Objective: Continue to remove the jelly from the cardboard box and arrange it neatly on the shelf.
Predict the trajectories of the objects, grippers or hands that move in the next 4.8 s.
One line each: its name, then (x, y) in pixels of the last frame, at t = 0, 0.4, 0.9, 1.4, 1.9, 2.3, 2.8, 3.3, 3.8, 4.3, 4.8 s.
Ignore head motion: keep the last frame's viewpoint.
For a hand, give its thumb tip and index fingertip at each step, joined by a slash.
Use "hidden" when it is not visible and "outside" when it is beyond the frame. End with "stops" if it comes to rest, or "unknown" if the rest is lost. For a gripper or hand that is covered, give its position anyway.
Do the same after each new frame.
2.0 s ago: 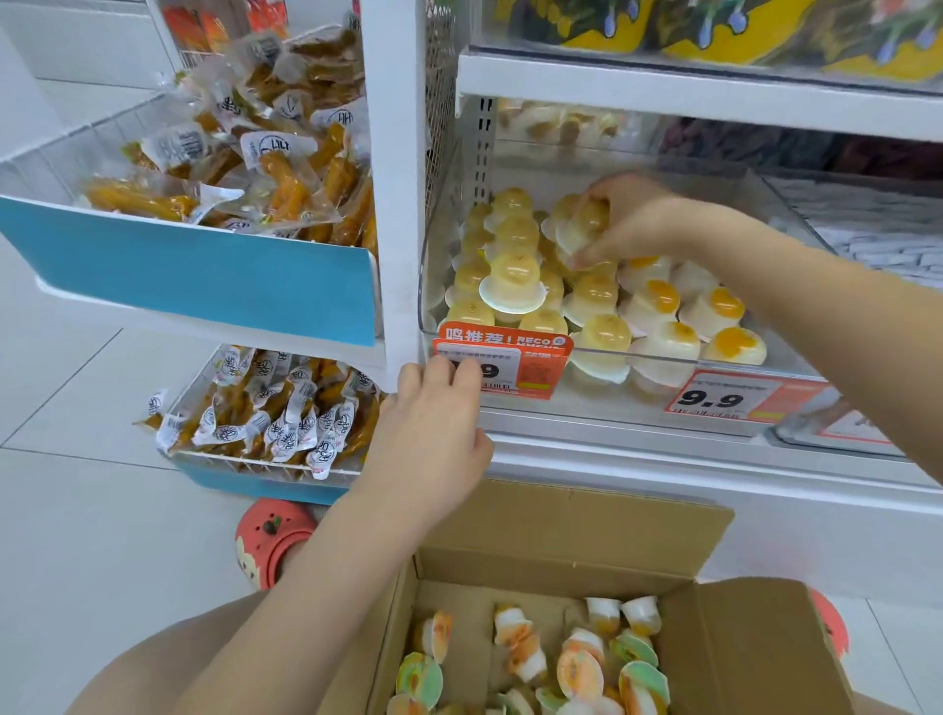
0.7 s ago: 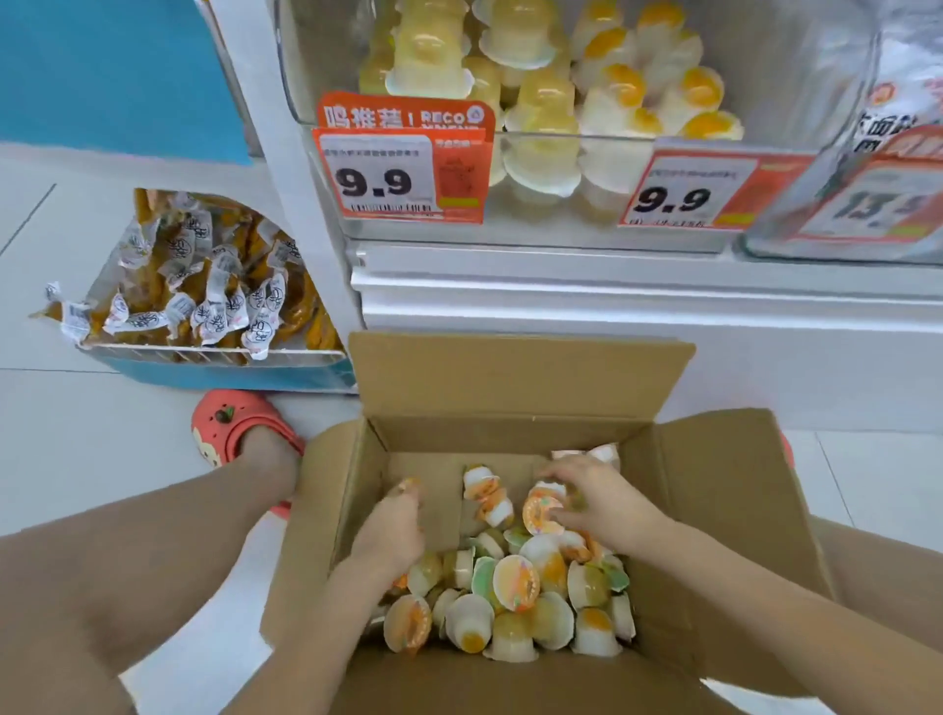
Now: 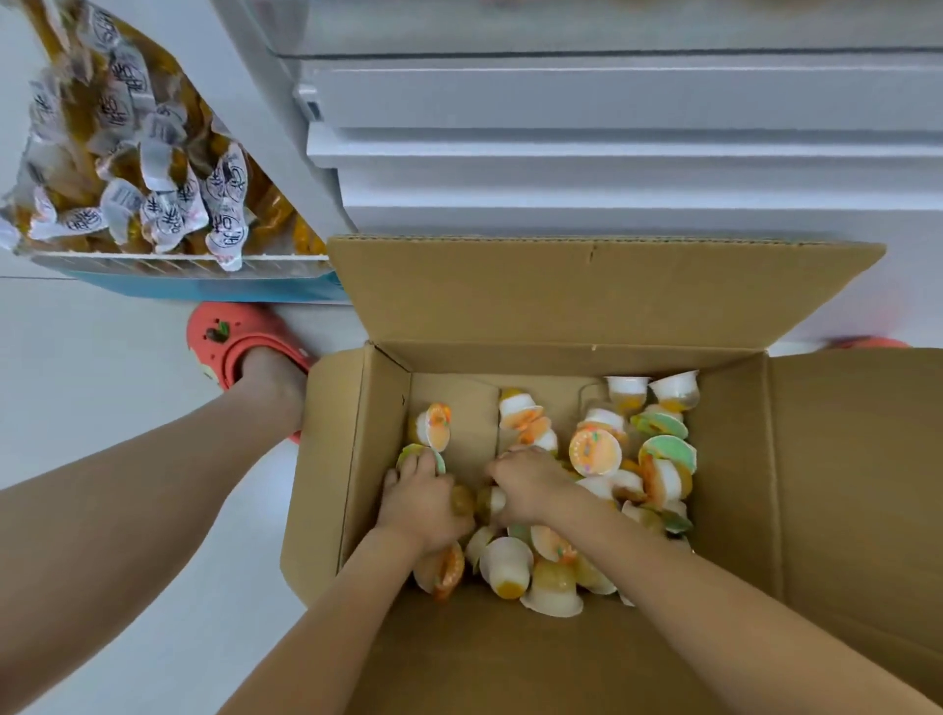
yellow jelly cup with green lid: (457, 500) (463, 487) (597, 282) (654, 247) (673, 248) hidden outside hidden hidden hidden hidden
yellow jelly cup with green lid: (495, 501) (515, 484) (723, 318) (809, 241) (869, 220) hidden outside outside outside stops
white and orange jelly cup: hidden hidden hidden hidden hidden hidden hidden hidden hidden (543, 548) (549, 529)
white and orange jelly cup: hidden hidden hidden hidden hidden hidden hidden hidden hidden (597, 527) (586, 497)
left hand: (469, 514)/(449, 486) (477, 505)/(472, 468) (603, 220)/(648, 227) (785, 205)/(750, 183) (909, 193)/(816, 191) outside outside outside (466, 81)/outside (458, 447)/(484, 428) (554, 536)/(529, 482)
right hand: (488, 517)/(494, 480) (509, 505)/(505, 462) (730, 334)/(693, 221) (711, 333)/(727, 88) (723, 377)/(718, 60) unknown

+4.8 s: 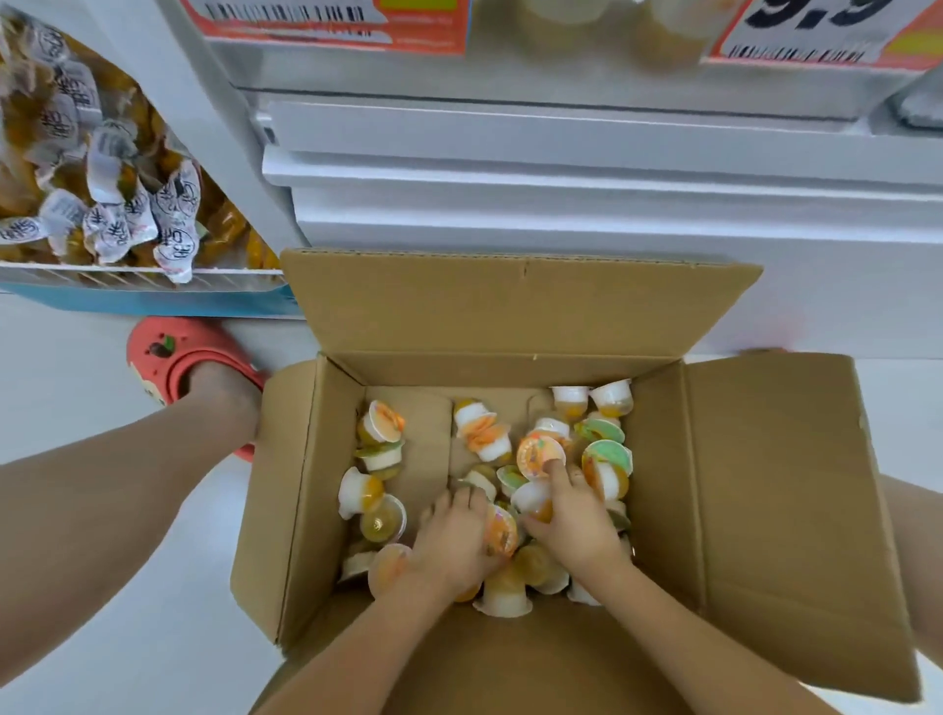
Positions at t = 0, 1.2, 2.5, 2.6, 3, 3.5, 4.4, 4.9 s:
white and orange jelly cup: (498, 531) (493, 534) hidden hidden hidden hidden outside hidden
white and orange jelly cup: (533, 500) (559, 497) hidden hidden hidden hidden outside outside
left hand: (504, 539)/(480, 489) (495, 545)/(494, 487) (820, 427)/(700, 104) (807, 414)/(720, 107) (712, 410)/(659, 253) outside outside outside
right hand: (519, 506)/(542, 461) (567, 486)/(551, 476) (728, 322)/(673, 100) (715, 310)/(665, 75) (624, 446)/(606, 116) unknown

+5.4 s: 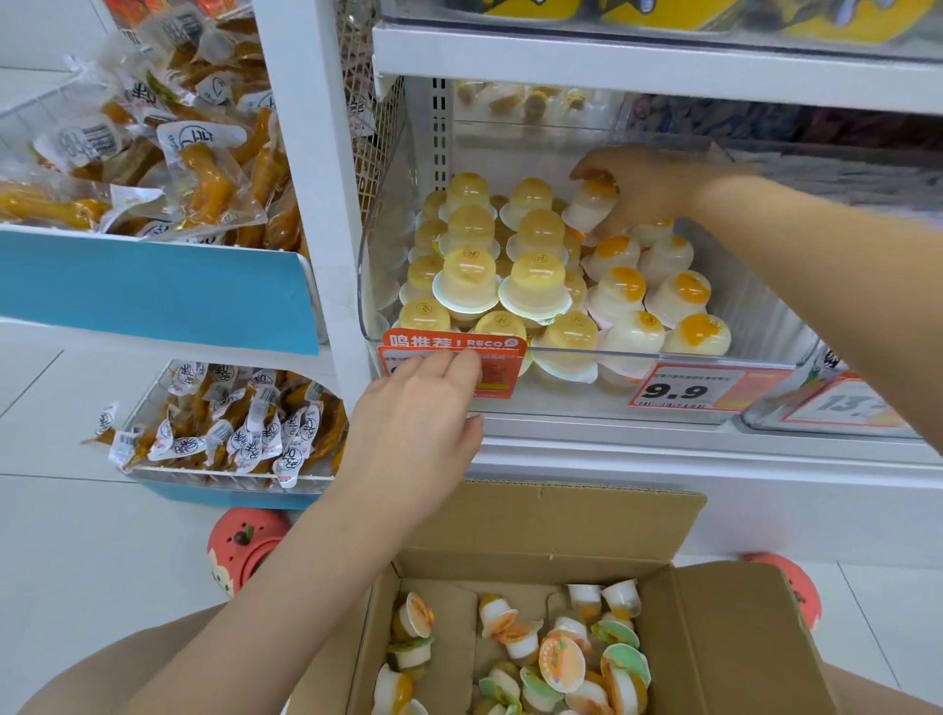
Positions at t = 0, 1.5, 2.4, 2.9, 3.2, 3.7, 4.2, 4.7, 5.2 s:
white and orange jelly cup: (520, 638) (519, 632) (544, 577) (583, 566) (577, 550) (578, 571) (659, 267) hidden hidden
white and orange jelly cup: (561, 660) (551, 661) (601, 598) (642, 583) (639, 558) (643, 557) (725, 260) (600, 221) (601, 242)
left hand: (482, 395)/(476, 365) (548, 633)/(519, 632) (571, 622)/(548, 562) (652, 620)/(599, 545) (644, 598)/(610, 515) (623, 547)/(637, 530) (530, 421)/(506, 377) (511, 393)/(512, 376) (513, 408)/(506, 379)
right hand: (581, 242)/(571, 175) (572, 687)/(544, 623) (598, 643)/(580, 560) (620, 643)/(605, 507) (605, 604)/(601, 514) (599, 633)/(592, 500) (653, 296)/(685, 233) (579, 278)/(588, 207) (590, 287)/(578, 203)

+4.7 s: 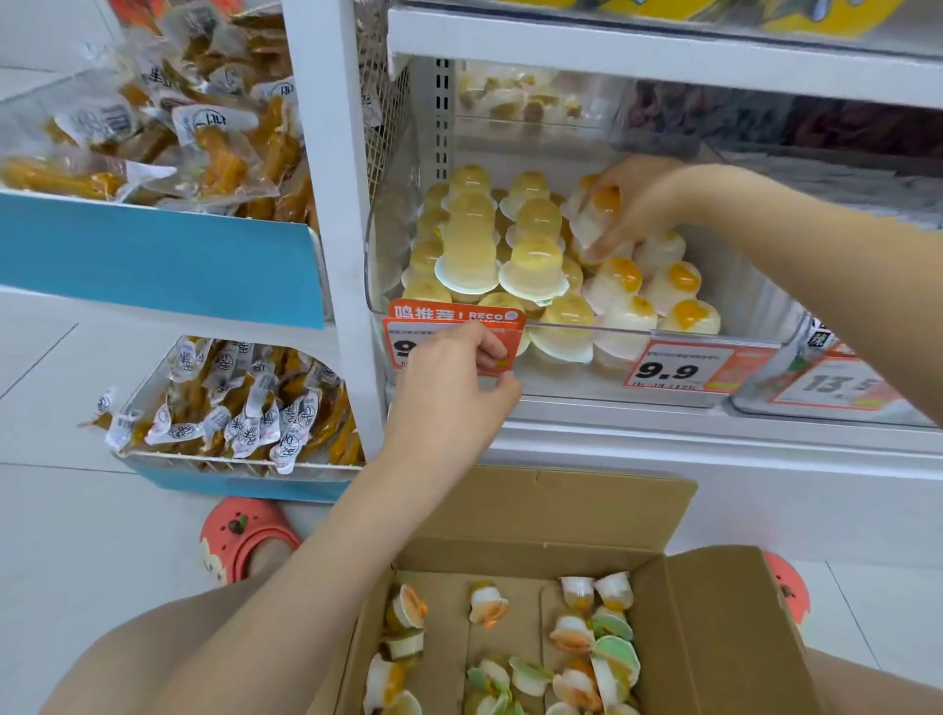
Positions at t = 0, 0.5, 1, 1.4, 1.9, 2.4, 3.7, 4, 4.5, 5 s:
white and orange jelly cup: (597, 212) (597, 232) stops
white and orange jelly cup: (486, 604) (486, 604) (486, 604) (488, 603) (487, 617) (517, 564) (559, 483) (644, 252) hidden hidden
white and orange jelly cup: (572, 634) (572, 634) (572, 634) (569, 631) (569, 639) (578, 581) (637, 493) (723, 237) (612, 256) (599, 271)
left hand: (510, 368)/(511, 351) (512, 382)/(506, 354) (518, 558)/(520, 540) (446, 633)/(488, 587) (471, 608)/(502, 586) (525, 608)/(521, 552) (626, 502)/(624, 487) (556, 410)/(530, 367) (542, 423)/(520, 377) (548, 434)/(528, 385)
right hand: (576, 266)/(585, 200) (587, 274)/(576, 195) (631, 588)/(621, 559) (613, 651)/(566, 615) (580, 628)/(546, 620) (574, 626)/(582, 574) (592, 537)/(579, 447) (663, 280)/(675, 212) (590, 294)/(599, 227) (589, 313)/(580, 238)

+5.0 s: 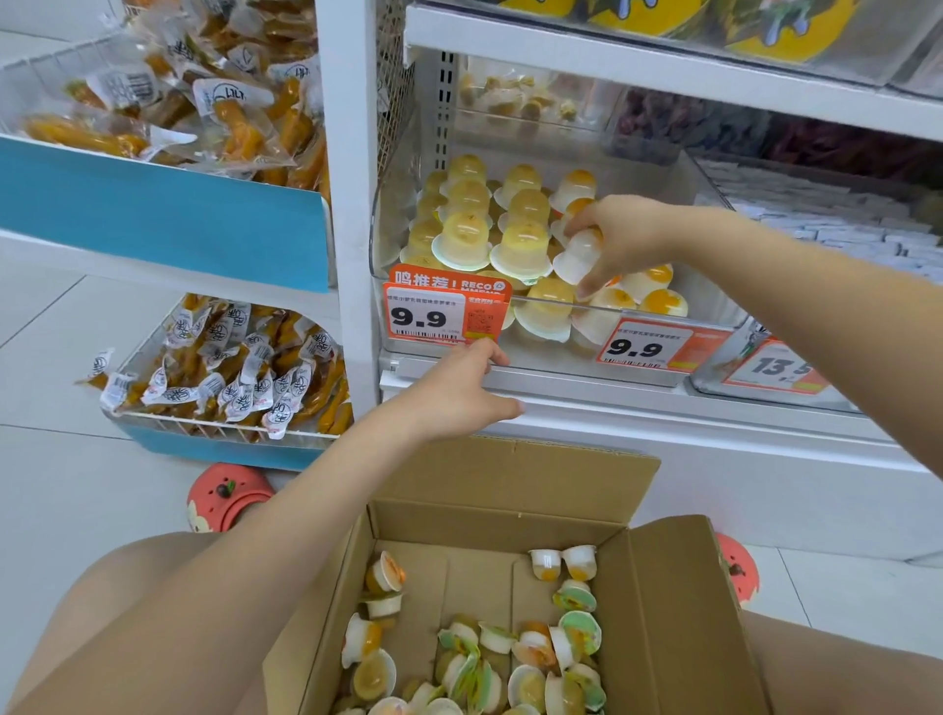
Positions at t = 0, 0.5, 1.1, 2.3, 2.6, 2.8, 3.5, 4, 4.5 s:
white and orange jelly cup: hidden hidden hidden (521, 526) (516, 477) (524, 460) (532, 442) (540, 444) (546, 455)
white and orange jelly cup: hidden (569, 652) (558, 642) (566, 534) (592, 495) (602, 457) (586, 436) (604, 433) (601, 441)
left hand: (527, 398)/(511, 355) (490, 519)/(482, 483) (460, 648)/(476, 604) (541, 515)/(530, 507) (518, 431)/(560, 455) (532, 430)/(563, 435) (562, 406)/(586, 407) (564, 414)/(582, 415) (582, 436)/(592, 438)
right hand: (569, 294)/(566, 227) (588, 498)/(587, 482) (565, 657)/(544, 616) (553, 556)/(562, 510) (566, 515)/(580, 452) (569, 480)/(580, 416) (569, 467)/(552, 404) (564, 475)/(563, 399) (566, 486)/(557, 405)

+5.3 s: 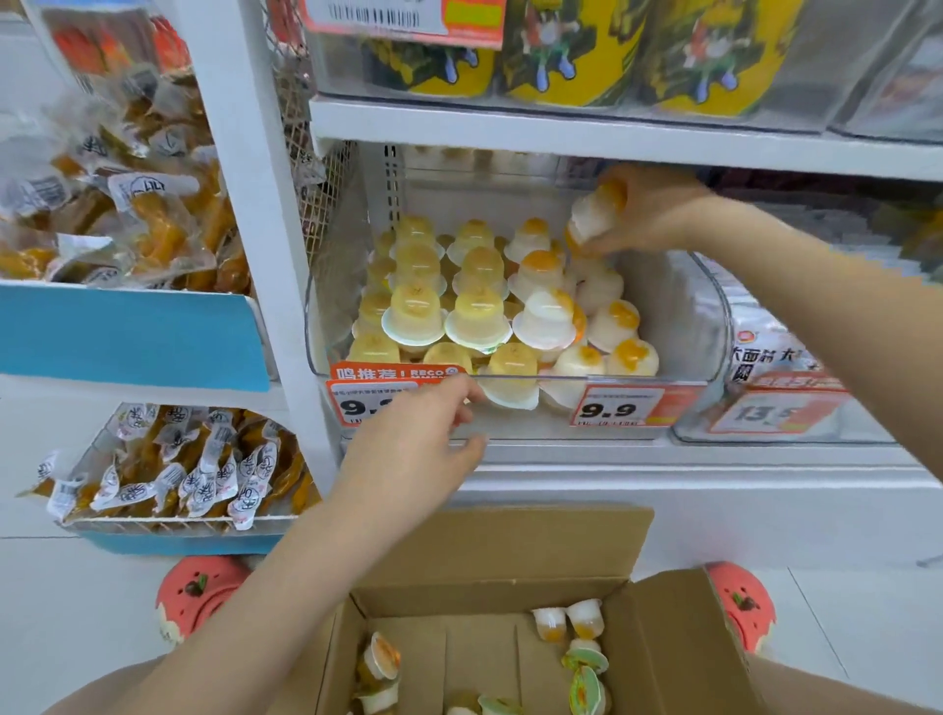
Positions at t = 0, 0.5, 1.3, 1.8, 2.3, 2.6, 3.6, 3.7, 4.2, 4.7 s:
white and orange jelly cup: (581, 236) (573, 261) hidden hidden hidden hidden hidden hidden hidden hidden
white and orange jelly cup: (598, 208) (579, 236) (585, 252) stops
white and orange jelly cup: outside outside outside outside outside outside (507, 585) (515, 575) (542, 598) (624, 303)
white and orange jelly cup: outside outside outside outside outside outside (567, 599) (573, 575) (588, 579) (657, 274)
left hand: (488, 430)/(490, 393) (485, 432)/(496, 398) (470, 480)/(482, 448) outside outside outside (496, 550)/(544, 534) (518, 525)/(543, 510) (560, 557)/(568, 540) (488, 445)/(473, 409)
right hand: (573, 252)/(593, 195) (562, 260)/(568, 196) (605, 339)/(603, 286) outside/(563, 691) outside outside (550, 624)/(578, 547) (550, 593)/(563, 511) (531, 615)/(533, 507) (610, 307)/(636, 241)

